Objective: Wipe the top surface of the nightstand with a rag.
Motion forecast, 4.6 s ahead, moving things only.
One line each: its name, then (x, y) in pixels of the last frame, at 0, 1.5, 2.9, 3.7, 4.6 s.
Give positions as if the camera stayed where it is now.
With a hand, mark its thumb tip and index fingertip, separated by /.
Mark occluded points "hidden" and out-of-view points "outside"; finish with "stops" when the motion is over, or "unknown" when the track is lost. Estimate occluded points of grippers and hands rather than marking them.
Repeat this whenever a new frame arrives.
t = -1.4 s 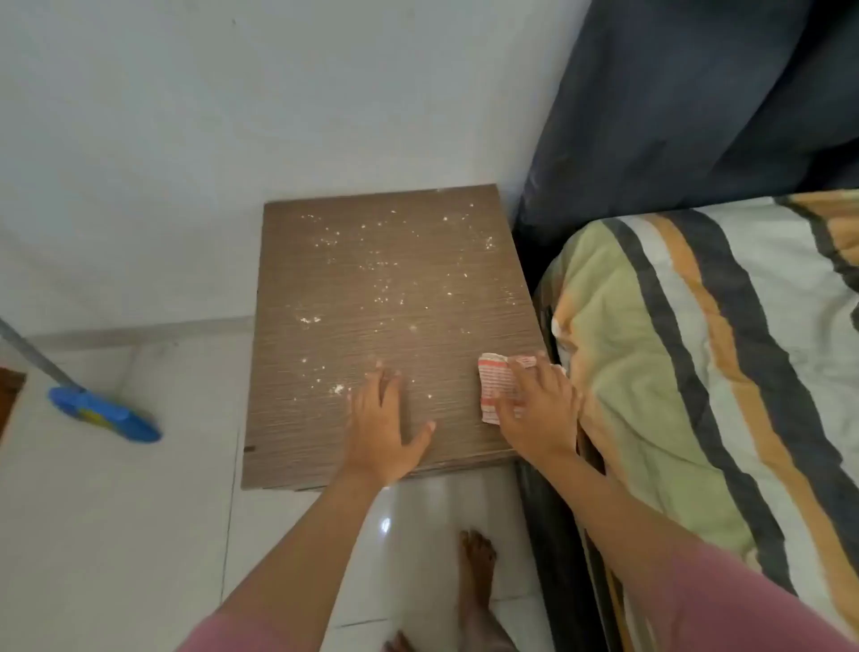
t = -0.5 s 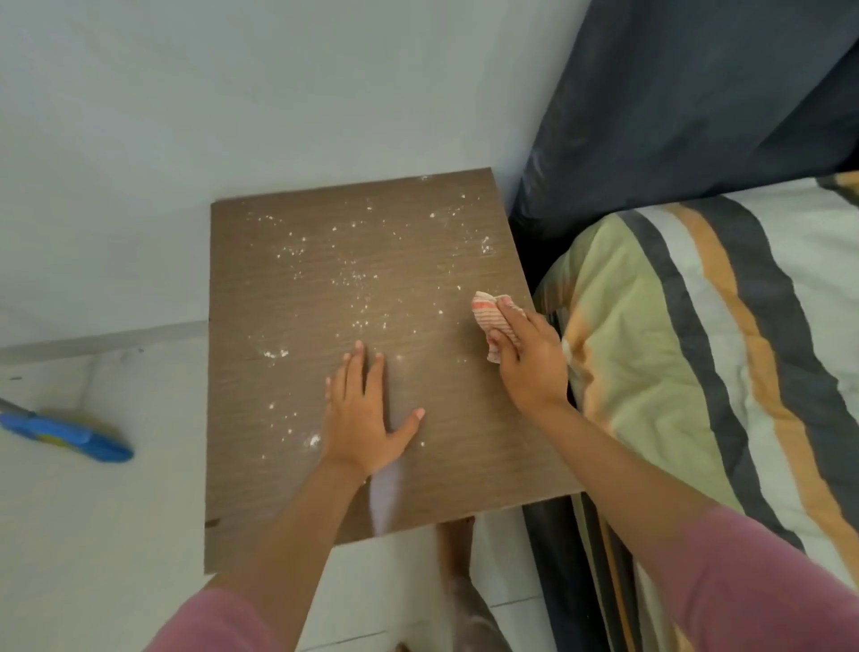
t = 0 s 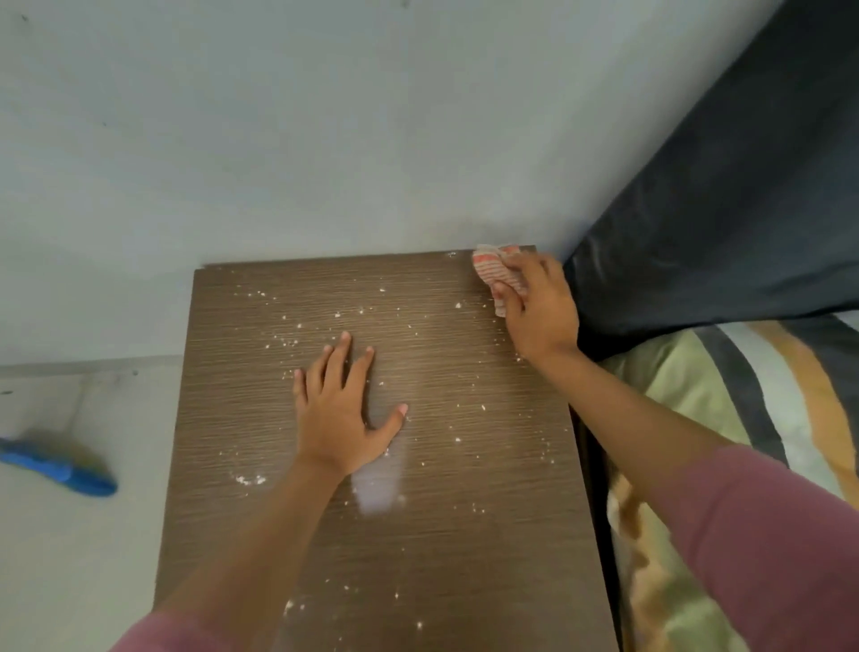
red-and-white striped rag: (499, 274) (525, 469) (547, 627) (445, 262) (450, 304)
left hand: (405, 407)/(371, 349) outside/(370, 566) outside/(379, 562) (394, 444)/(350, 376) (395, 443)/(350, 378)
right hand: (502, 286)/(508, 263) (519, 495)/(518, 465) (567, 638)/(544, 595) (462, 268)/(451, 247) (451, 322)/(448, 293)

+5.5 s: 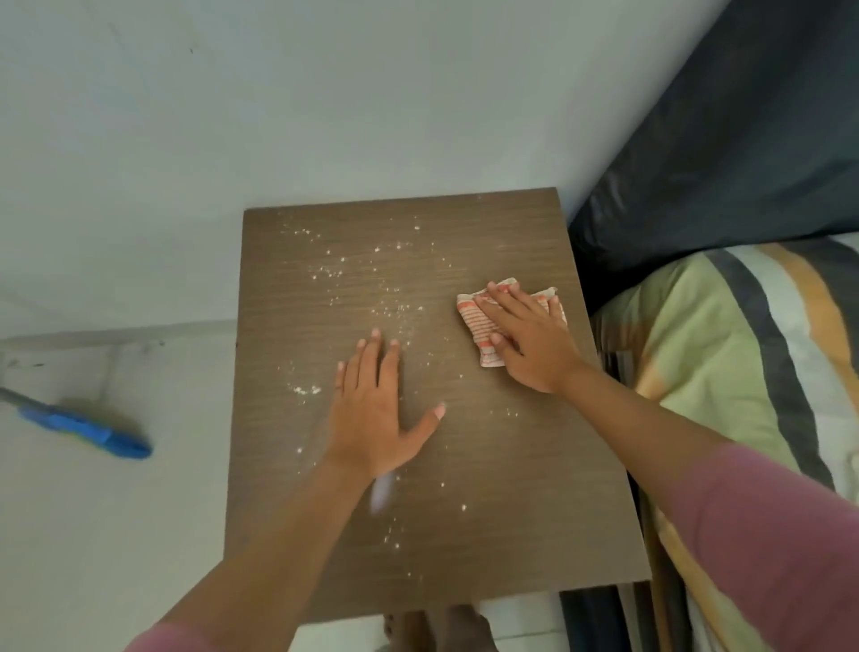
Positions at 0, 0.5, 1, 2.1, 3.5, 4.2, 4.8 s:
red-and-white striped rag: (499, 319) (507, 397) (522, 473) (544, 513) (430, 217) (465, 320) (476, 393)
left hand: (444, 406)/(393, 338) (450, 542)/(401, 458) (450, 545)/(400, 458) (454, 544)/(405, 461) (405, 334)/(362, 292) (420, 412)/(371, 358) (428, 538)/(380, 467)
right hand: (495, 332)/(479, 294) (503, 410)/(489, 364) (512, 493)/(502, 454) (562, 516)/(541, 487) (434, 227)/(420, 207) (466, 340)/(442, 308) (473, 413)/(453, 380)

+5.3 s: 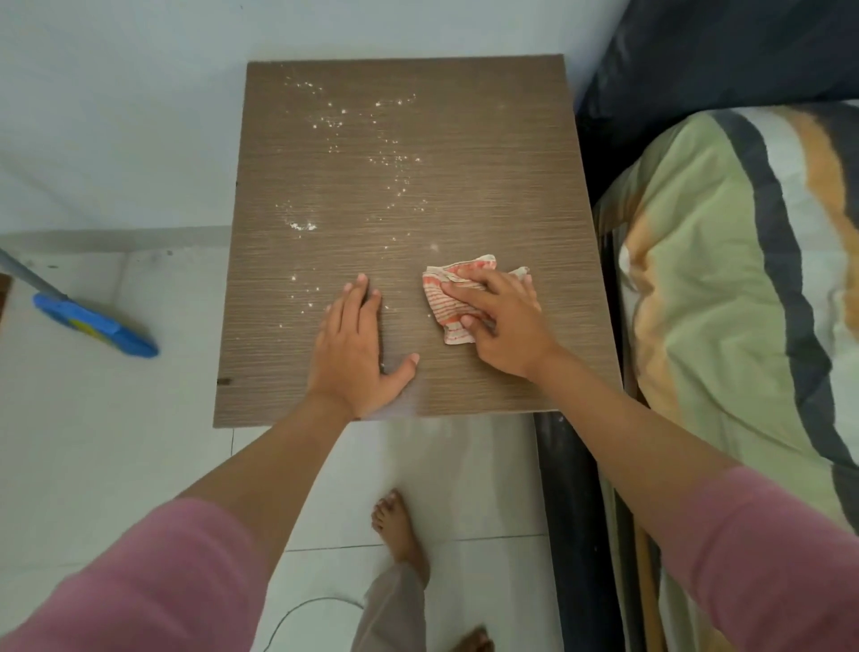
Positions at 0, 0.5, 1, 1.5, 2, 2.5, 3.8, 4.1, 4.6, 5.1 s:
red-and-white striped rag: (466, 297) (477, 394) (482, 377) (425, 150) (417, 75) (375, 88) (388, 191) (394, 233) (399, 351) (389, 449)
left hand: (416, 356)/(373, 298) (414, 354)/(372, 293) (411, 348)/(374, 286) (361, 212)/(327, 166) (333, 176)/(301, 130) (332, 175)/(302, 135) (309, 284)/(285, 245) stops
right hand: (464, 318)/(443, 283) (486, 410)/(459, 386) (505, 376)/(470, 350) (444, 156)/(424, 130) (427, 83)/(416, 60) (380, 102)/(365, 72) (388, 207)/(376, 179) (393, 250)/(380, 220) (403, 371)/(386, 338) (422, 441)/(386, 422)

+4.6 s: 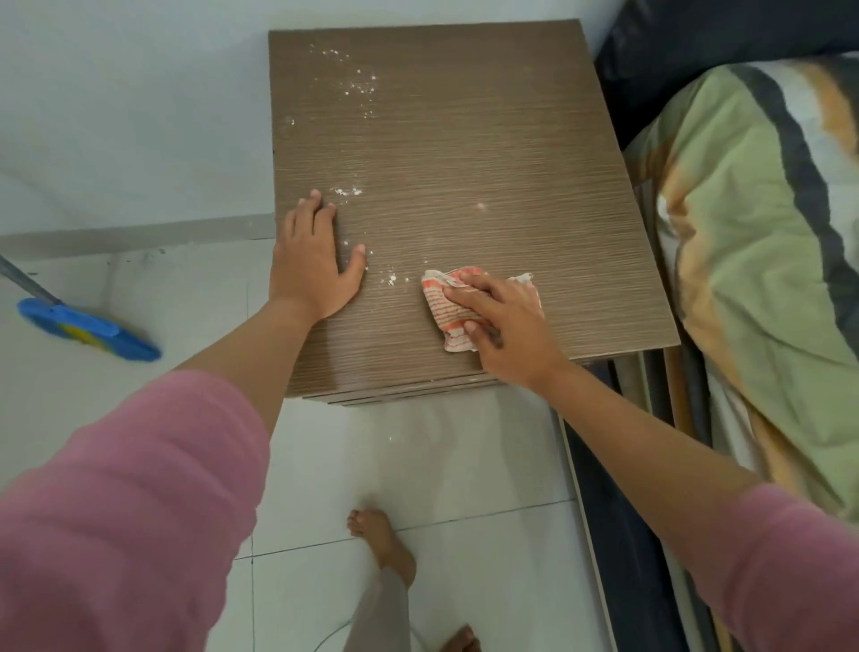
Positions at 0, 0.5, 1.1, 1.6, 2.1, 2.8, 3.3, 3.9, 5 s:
red-and-white striped rag: (463, 305) (469, 399) (416, 128) (352, 36) (351, 62) (366, 161) (377, 223) (398, 310) (372, 182)
left hand: (361, 245)/(329, 207) (362, 247)/(329, 211) (341, 194)/(312, 167) (334, 174)/(313, 147) (334, 173)/(312, 149) (322, 192)/(304, 165) (343, 319)/(321, 279) (342, 315)/(317, 276) (325, 226)/(301, 188)
right hand: (468, 325)/(448, 294) (500, 388)/(463, 373) (438, 135)/(412, 118) (369, 40)/(352, 29) (360, 73)/(343, 54) (376, 176)/(356, 153) (386, 238)/(366, 214) (408, 325)/(387, 300) (400, 182)/(367, 163)

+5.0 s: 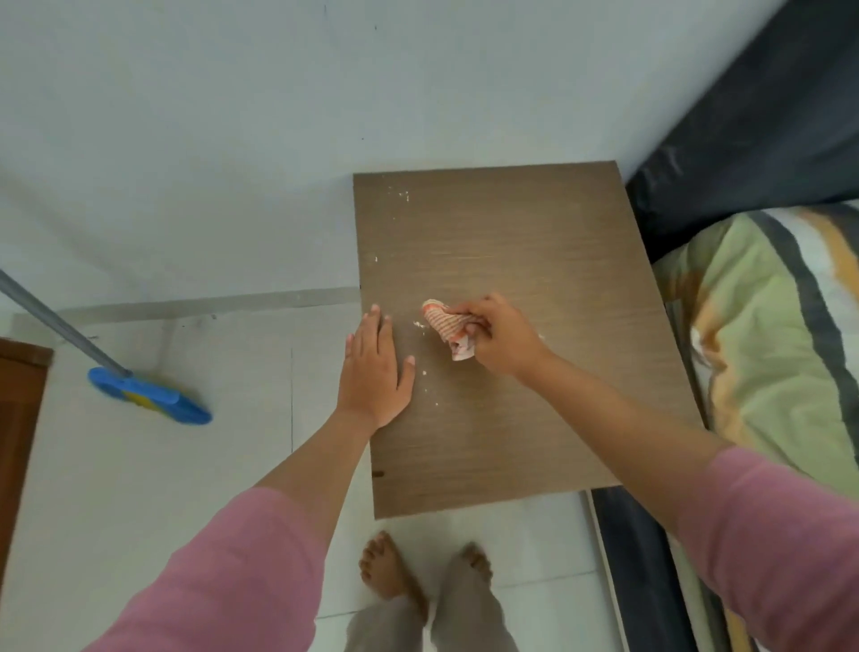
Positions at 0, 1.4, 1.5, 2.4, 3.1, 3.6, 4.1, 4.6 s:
red-and-white striped rag: (452, 328) (370, 207) (372, 217) (386, 310) (397, 396) (398, 458) (401, 500) (430, 503)
left hand: (407, 358)/(385, 322) (397, 315)/(375, 284) (391, 331)/(370, 297) (387, 452)/(373, 398) (385, 506)/(369, 433) (387, 512)/(369, 447) (386, 512)/(367, 446) (384, 504)/(364, 428)
right hand: (477, 330)/(448, 311) (371, 215)/(352, 194) (373, 226)/(354, 204) (387, 322)/(370, 297) (401, 410)/(379, 384) (405, 473)/(380, 448) (419, 505)/(387, 492) (449, 488)/(412, 482)

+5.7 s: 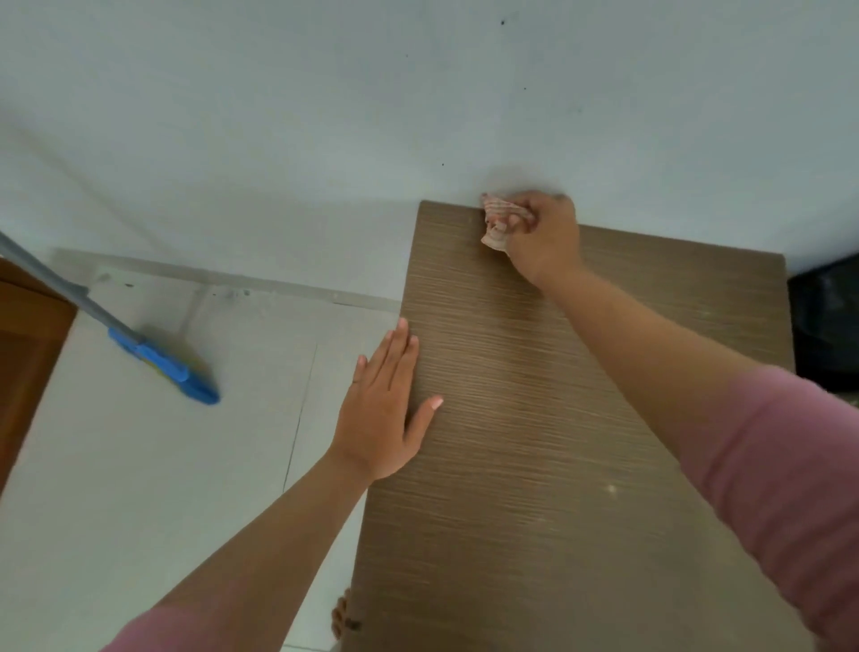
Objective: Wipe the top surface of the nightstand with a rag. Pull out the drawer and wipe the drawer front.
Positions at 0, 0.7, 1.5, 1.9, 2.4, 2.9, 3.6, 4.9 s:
red-and-white striped rag: (503, 220) (418, 260) (382, 487) (368, 579) outside outside outside outside
left hand: (440, 392)/(414, 335) (436, 390)/(407, 345) outside/(360, 601) outside/(349, 620) outside/(344, 619) outside/(347, 621) outside/(345, 622) outside
right hand: (511, 223)/(501, 212) (430, 261)/(411, 244) (397, 490)/(374, 470) (387, 581)/(361, 565) outside outside outside outside

